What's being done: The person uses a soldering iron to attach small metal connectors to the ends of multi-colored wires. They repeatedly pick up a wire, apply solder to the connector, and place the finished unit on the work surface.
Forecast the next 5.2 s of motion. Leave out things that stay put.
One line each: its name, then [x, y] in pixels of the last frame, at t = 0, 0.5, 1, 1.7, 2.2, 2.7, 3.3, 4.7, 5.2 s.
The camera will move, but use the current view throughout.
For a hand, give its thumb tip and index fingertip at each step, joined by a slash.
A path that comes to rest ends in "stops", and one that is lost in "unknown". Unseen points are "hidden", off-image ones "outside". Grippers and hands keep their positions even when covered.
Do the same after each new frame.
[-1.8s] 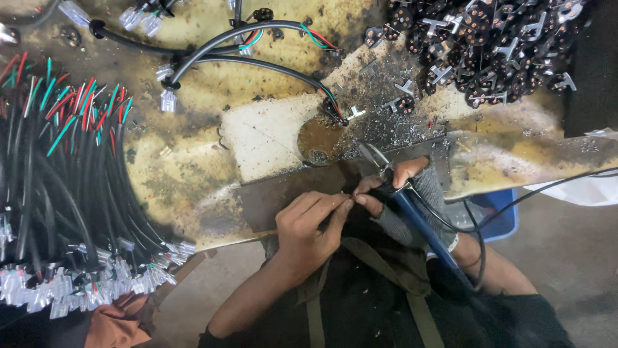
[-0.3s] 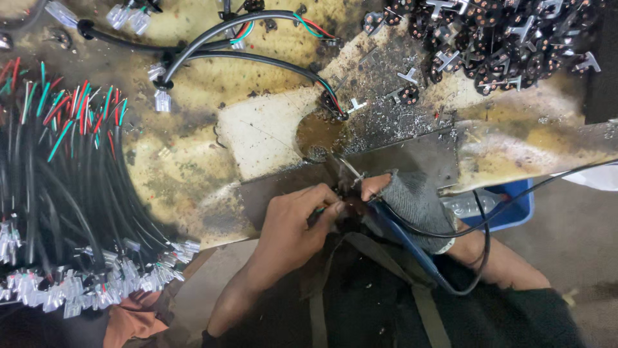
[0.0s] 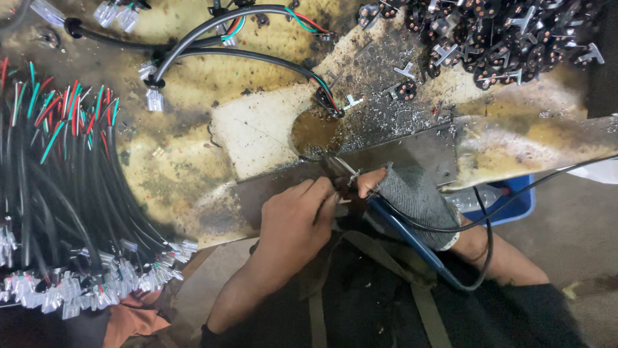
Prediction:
blue soldering iron: [394, 222] [424, 252] [434, 242] [435, 241] [440, 236] [417, 242] [477, 124] [427, 182] [410, 201]
black cable with colored wires: [333, 203] [338, 209] [342, 208] [342, 203] [344, 202] [344, 202] [344, 196] [348, 193] [346, 191]
round black connector with metal tab: [346, 193] [350, 188] [355, 187] [353, 186] [354, 187] [354, 187] [355, 182] [358, 180] [353, 178]
left hand: [335, 196]/[327, 196] [348, 198]/[337, 201] [350, 195]/[341, 199] [349, 195]/[337, 196] [349, 193]/[337, 197] [349, 194]/[337, 196] [349, 191]/[338, 192] [352, 188]/[341, 188] [352, 187]/[337, 191]
right hand: [377, 187]/[369, 193] [394, 219]/[399, 225] [407, 208]/[411, 213] [404, 212]/[408, 222] [409, 205]/[417, 217] [392, 198]/[407, 194] [441, 87]/[463, 74] [382, 169]/[405, 135] [376, 179]/[392, 165]

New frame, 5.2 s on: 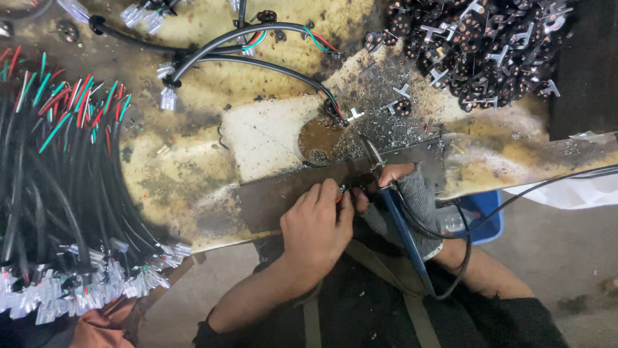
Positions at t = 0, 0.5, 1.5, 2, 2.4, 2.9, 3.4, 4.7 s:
blue soldering iron: [398, 215] [396, 203] [392, 207] [394, 210] [437, 193] [417, 197] [409, 201] [401, 213]
black cable with colored wires: [339, 203] [251, 192] [194, 43] stops
black cable with colored wires: hidden hidden [10, 180] [86, 181] [324, 220] [339, 214] [326, 209] [319, 220]
round black connector with metal tab: [345, 191] [326, 167] [296, 33] stops
round black connector with metal tab: [365, 184] [354, 186] [347, 181] stops
left hand: [347, 197]/[333, 200] [278, 181]/[276, 166] [41, 214]/[53, 211] [94, 168]/[110, 161] [309, 241]/[305, 242] [357, 207]/[352, 203] [341, 198]/[336, 197] [336, 213]/[331, 202]
right hand: [367, 192]/[382, 180] [351, 191]/[379, 171] [350, 185]/[373, 173] [357, 194]/[370, 182] [387, 172]/[419, 161] [358, 191]/[387, 166] [357, 190]/[382, 170] [350, 192]/[363, 189]

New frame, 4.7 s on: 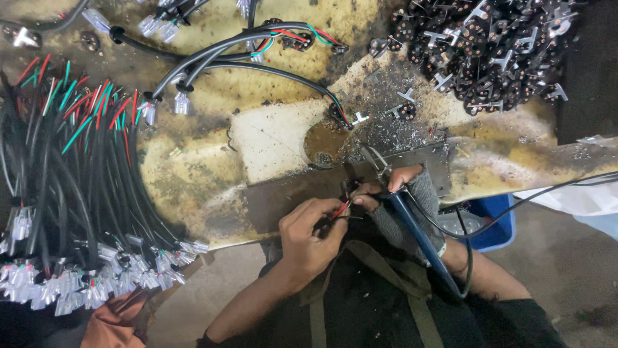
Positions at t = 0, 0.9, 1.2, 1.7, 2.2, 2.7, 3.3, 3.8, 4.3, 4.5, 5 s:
blue soldering iron: [408, 217] [403, 229] [433, 241] [426, 243] [437, 245] [434, 252] [432, 215] [413, 218] [422, 209] [424, 206] [414, 214]
black cable with colored wires: [325, 222] [323, 215] [328, 216] [337, 210] [341, 210] [341, 210] [340, 210] [339, 209] [346, 201] [344, 207] [316, 205]
round black connector with metal tab: [353, 187] [352, 200] [355, 203] [353, 199] [353, 199] [352, 198] [353, 195] [354, 198] [355, 196] [356, 200] [335, 191]
left hand: [341, 216]/[337, 205] [343, 207]/[338, 200] [345, 209]/[341, 201] [352, 205]/[342, 195] [351, 202]/[342, 197] [351, 203]/[342, 197] [350, 200]/[341, 194] [349, 205]/[341, 194] [352, 206]/[350, 198] [352, 206]/[350, 203] [329, 184]/[323, 188]
right hand: [357, 195]/[370, 193] [368, 215]/[389, 186] [391, 212]/[399, 204] [392, 211]/[400, 213] [395, 219]/[399, 228] [401, 215]/[401, 219] [384, 213]/[400, 199] [365, 203]/[389, 186] [363, 198]/[392, 174] [365, 205]/[394, 177] [361, 200]/[390, 180]

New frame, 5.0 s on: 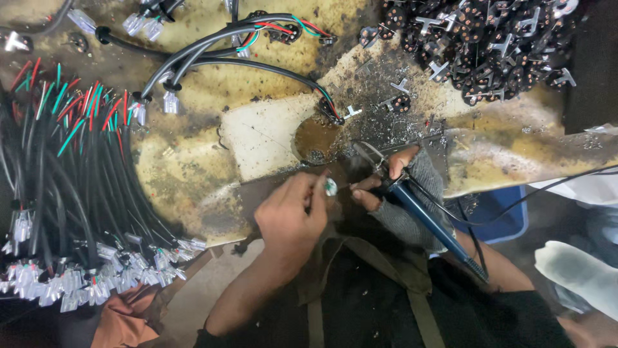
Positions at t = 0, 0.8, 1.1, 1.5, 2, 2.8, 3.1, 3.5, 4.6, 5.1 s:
blue soldering iron: [413, 208] [386, 232] [387, 230] [394, 227] [418, 249] [434, 236] [438, 247] [445, 235] [455, 122] [455, 100]
black cable with colored wires: [311, 201] [327, 213] [320, 222] [330, 209] stops
round black connector with metal tab: [330, 187] [350, 198] [346, 197] [342, 204] [346, 198] [351, 195] [351, 198] [350, 195] stops
left hand: [324, 179]/[318, 183] [337, 199]/[333, 192] [345, 213]/[345, 211] [336, 203]/[328, 202] [341, 201]/[329, 205] [343, 200]/[332, 201] [342, 201]/[332, 202] [343, 199]/[331, 199] stops
right hand: [359, 194]/[388, 173] [357, 214]/[367, 197] [361, 215]/[367, 197] [376, 177]/[367, 201] [381, 217]/[386, 218] [395, 222]/[400, 215] [395, 211]/[400, 211] [393, 212]/[401, 209] [435, 77]/[444, 64] [456, 44]/[453, 38]

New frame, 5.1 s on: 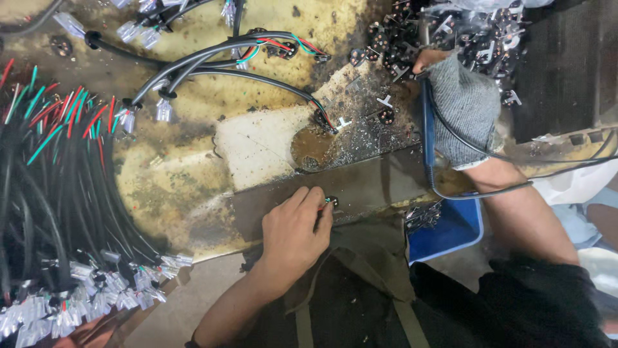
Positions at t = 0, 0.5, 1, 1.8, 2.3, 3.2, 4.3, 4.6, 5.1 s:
blue soldering iron: [428, 116] [407, 202] [392, 200] [385, 207] [404, 214] [415, 210] [402, 213] [403, 211] [391, 214]
black cable with colored wires: [319, 217] [319, 217] [324, 210] [291, 230] [235, 50] stops
black cable with colored wires: hidden hidden hidden hidden [117, 206] [350, 206] [324, 204] [312, 214] [311, 217]
round black connector with metal tab: [331, 202] [332, 200] [336, 200] [335, 201] outside outside hidden hidden hidden
round black connector with metal tab: hidden hidden hidden [357, 187] [351, 187] [339, 187] [339, 187] [339, 187] [336, 192]
left hand: [330, 205]/[318, 206] [332, 205]/[319, 206] [333, 202]/[322, 205] [309, 234]/[296, 213] [148, 203]/[124, 226] [340, 221]/[336, 224] [324, 204]/[327, 193] [335, 203]/[327, 190] [331, 202]/[322, 196]
right hand: [428, 69]/[423, 65] [380, 195]/[381, 178] [357, 191]/[367, 168] [345, 200]/[370, 177] [359, 198]/[387, 183] [361, 200]/[382, 177] [348, 196]/[360, 190] [350, 197]/[380, 177] [343, 199]/[353, 197]

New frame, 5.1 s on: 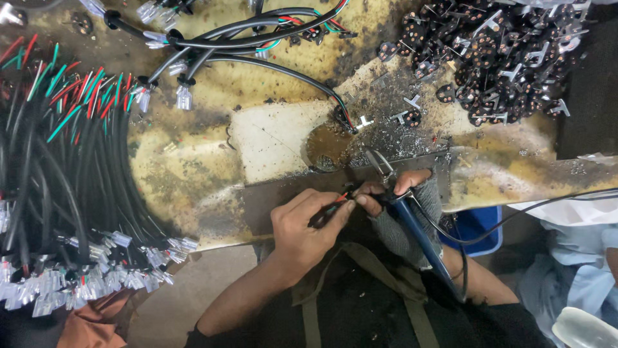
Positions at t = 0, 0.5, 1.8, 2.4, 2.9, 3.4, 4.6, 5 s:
blue soldering iron: [408, 218] [395, 230] [418, 260] [413, 265] [430, 260] [412, 248] [405, 229] [392, 227]
black cable with colored wires: [323, 215] [308, 186] [331, 212] stops
left hand: [345, 203]/[336, 196] [320, 165]/[314, 163] [348, 201]/[341, 199] [349, 202]/[342, 200] [349, 202]/[341, 199] [348, 199]/[341, 197] [351, 208]/[340, 203] [348, 206]/[336, 203]
right hand: [358, 197]/[368, 197] [359, 220]/[371, 196] [387, 227]/[391, 229] [400, 232]/[399, 234] [396, 224]/[399, 227] [387, 230]/[399, 221] [364, 219]/[389, 201] [353, 212]/[376, 195]

